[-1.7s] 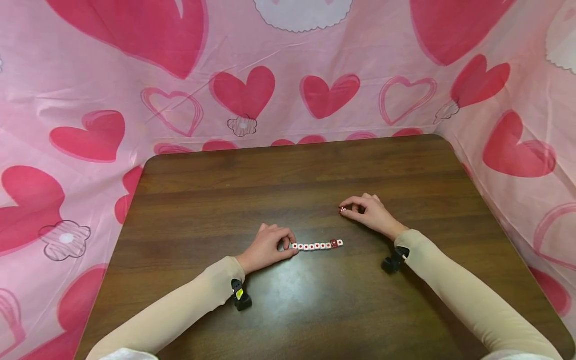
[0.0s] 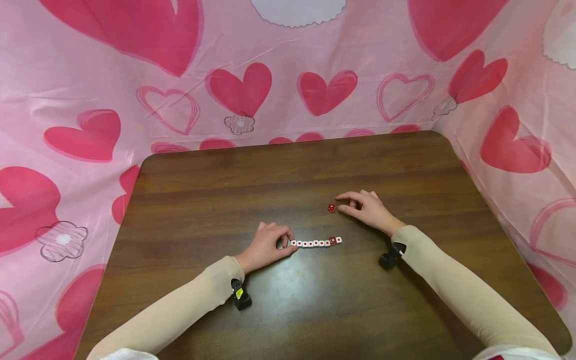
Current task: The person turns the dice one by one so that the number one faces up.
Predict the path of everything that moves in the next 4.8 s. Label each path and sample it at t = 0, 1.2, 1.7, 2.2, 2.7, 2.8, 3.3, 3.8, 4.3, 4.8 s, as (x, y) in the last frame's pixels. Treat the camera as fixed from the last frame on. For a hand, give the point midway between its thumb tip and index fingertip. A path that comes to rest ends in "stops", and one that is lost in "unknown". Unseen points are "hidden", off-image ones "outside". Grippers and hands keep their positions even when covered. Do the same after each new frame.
red translucent die: (331, 208) (334, 214) (342, 231) (344, 236) (343, 236) (343, 237) (343, 237) (342, 237) (340, 237) (336, 236)
right hand: (340, 206) (337, 217) (345, 235) (346, 240) (344, 240) (345, 241) (344, 241) (344, 242) (341, 242) (337, 241)

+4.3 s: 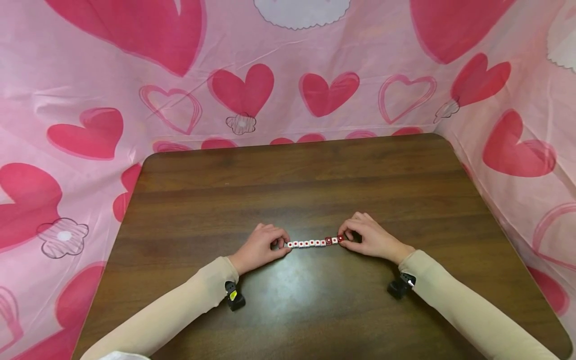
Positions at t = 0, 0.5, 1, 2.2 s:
red translucent die: (340, 238) (336, 237) (326, 233) (323, 233)
row of white and red dice: (312, 243) (307, 242) (298, 238) (295, 237)
left hand: (289, 250) (284, 249) (276, 244) (272, 243)
right hand: (341, 243) (337, 242) (327, 238) (325, 238)

